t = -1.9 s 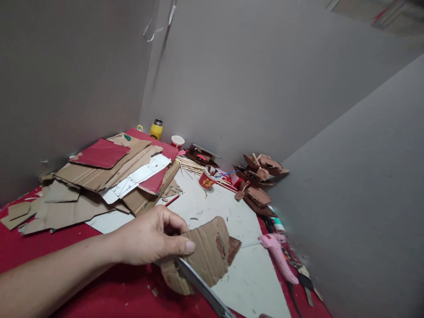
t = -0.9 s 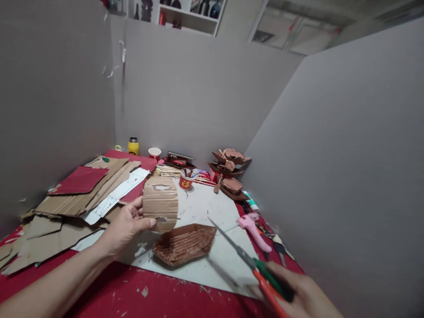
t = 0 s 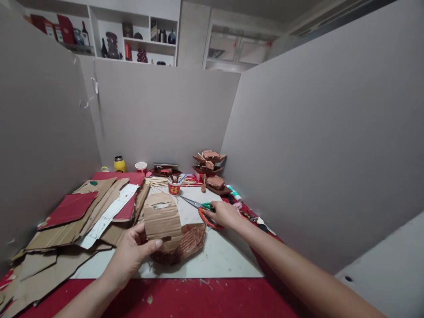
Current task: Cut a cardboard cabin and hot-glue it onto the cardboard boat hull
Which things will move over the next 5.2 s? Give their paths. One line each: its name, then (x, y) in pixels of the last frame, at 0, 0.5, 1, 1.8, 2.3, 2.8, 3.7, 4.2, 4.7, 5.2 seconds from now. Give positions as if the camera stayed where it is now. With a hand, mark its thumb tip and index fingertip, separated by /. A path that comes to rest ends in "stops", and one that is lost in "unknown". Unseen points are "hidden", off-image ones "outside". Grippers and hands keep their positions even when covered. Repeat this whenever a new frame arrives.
curved cardboard cabin piece: (162, 223) (185, 233) (187, 237) (188, 246) (191, 251) (192, 248) (194, 248) (190, 242) stops
brown cardboard boat hull: (182, 244) hidden hidden (185, 250) (186, 250) (187, 246) (189, 251) (187, 245) (186, 252) (191, 253)
left hand: (166, 241)/(167, 225) (189, 248)/(189, 240) (181, 247)/(181, 256) (179, 260)/(181, 270) (177, 260)/(179, 269) (171, 236)/(178, 227) (172, 233)/(178, 241) (169, 233)/(173, 241) (169, 237)/(176, 244) (171, 239)/(178, 245)
right hand: (206, 210)/(209, 207) (193, 219)/(185, 217) (197, 227)/(194, 233) (199, 241)/(194, 242) (202, 241)/(199, 244) (201, 245)/(200, 249) (199, 242)/(199, 242) (204, 223)/(204, 228) (196, 237)/(204, 244) (200, 243)/(208, 255)

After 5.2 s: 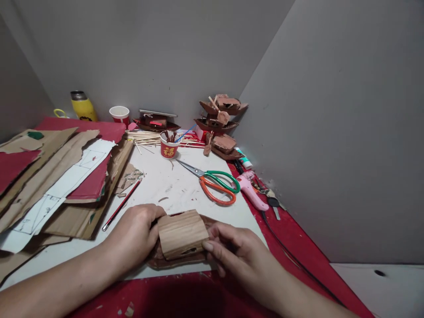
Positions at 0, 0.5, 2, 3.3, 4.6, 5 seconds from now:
curved cardboard cabin piece: (183, 235) (186, 239) (185, 244) (183, 237) (172, 225) (174, 225)
pink hot glue gun: (248, 185) (248, 185) (248, 185) (250, 183) (267, 259) (236, 267)
brown cardboard boat hull: (184, 245) (186, 248) (186, 256) (186, 244) stops
left hand: (155, 226)/(166, 232) (159, 225)/(173, 221) (169, 269)/(182, 269) (174, 269)/(178, 275) (167, 251)/(167, 254) (165, 251)/(171, 251)
right hand: (202, 241)/(212, 256) (204, 248)/(210, 260) (206, 272)/(198, 276) (267, 196)/(263, 187) (289, 291)/(264, 254) (242, 290)/(248, 291)

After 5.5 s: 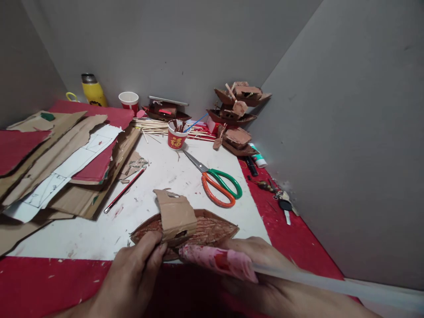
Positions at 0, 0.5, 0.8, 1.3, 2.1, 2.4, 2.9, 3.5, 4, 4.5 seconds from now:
curved cardboard cabin piece: (176, 216) (176, 216) (176, 216) (179, 216) (172, 220) (171, 219) (171, 219) (171, 217) (171, 217) (158, 206)
pink hot glue gun: (221, 261) (229, 256) (229, 250) (220, 251) (281, 225) (285, 208) (295, 206) (313, 201) (369, 219) (339, 222)
left hand: (162, 247)/(169, 255) (163, 245)/(165, 258) (162, 247)/(164, 259) (163, 246)/(166, 257) (164, 249)/(162, 236) (164, 250)/(163, 235) (164, 251)/(161, 240) (163, 250)/(163, 237) (165, 248)/(164, 244) (141, 232)/(141, 222)
right hand: (222, 277)/(214, 281) (229, 271)/(212, 273) (229, 266)/(207, 261) (221, 269)/(202, 264) (287, 211)/(260, 252) (284, 232)/(269, 227) (305, 245)/(285, 208) (324, 237)/(307, 210) (346, 238)/(343, 242) (308, 229)/(284, 235)

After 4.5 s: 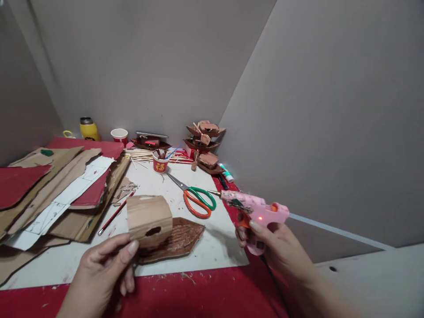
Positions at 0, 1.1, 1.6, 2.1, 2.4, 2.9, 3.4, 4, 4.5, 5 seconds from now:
curved cardboard cabin piece: (149, 220) hidden (134, 207) (131, 210) stops
pink hot glue gun: (258, 212) (231, 221) (236, 217) (233, 221) (234, 233) (235, 253) (235, 251) (231, 253) (249, 248) (248, 255)
right hand: (249, 222)/(241, 231) (226, 225)/(218, 241) (234, 216)/(227, 239) (236, 218)/(221, 241) (235, 234)/(214, 250) (235, 264)/(227, 279) (233, 259)/(222, 273) (229, 259)/(219, 276) (258, 254)/(227, 273) (258, 257)/(230, 279)

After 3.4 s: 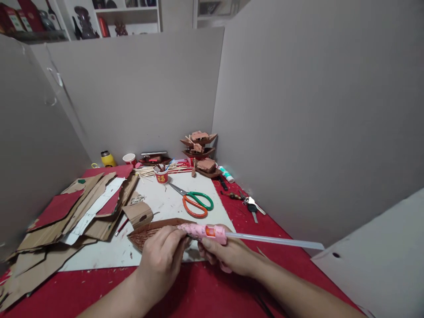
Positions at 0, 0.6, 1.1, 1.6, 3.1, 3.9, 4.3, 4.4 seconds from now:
pink hot glue gun: (207, 234) (206, 236) (215, 230) (213, 234) (207, 236) (204, 240) (202, 241) (202, 238)
left hand: (182, 239)/(189, 235) (180, 245)/(187, 249) (155, 289)/(154, 305) (135, 299)/(150, 288) (179, 243)/(187, 235) (177, 248)/(185, 246) (174, 254)/(185, 250) (176, 261)/(186, 261)
right hand: (198, 236)/(203, 255) (197, 238)/(201, 258) (212, 230)/(205, 253) (211, 231)/(205, 257) (201, 232)/(203, 265) (195, 242)/(204, 269) (192, 244)/(202, 269) (198, 232)/(203, 258)

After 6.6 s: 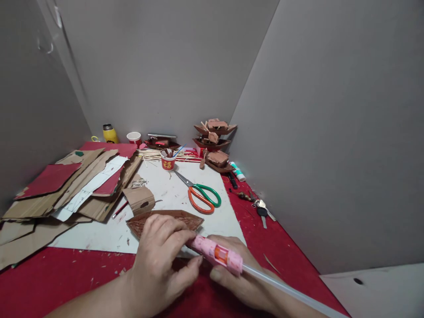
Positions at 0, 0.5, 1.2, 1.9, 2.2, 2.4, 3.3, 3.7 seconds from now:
pink hot glue gun: (216, 254) (220, 241) (239, 245) hidden hidden hidden (224, 255) (223, 249)
left hand: (195, 250)/(198, 238) (179, 250)/(184, 230) outside/(90, 306) (83, 309)/(88, 265) outside outside (136, 302)/(128, 267) outside/(200, 270)
right hand: (209, 272)/(215, 268) (212, 255)/(204, 254) (218, 249)/(215, 254) unknown

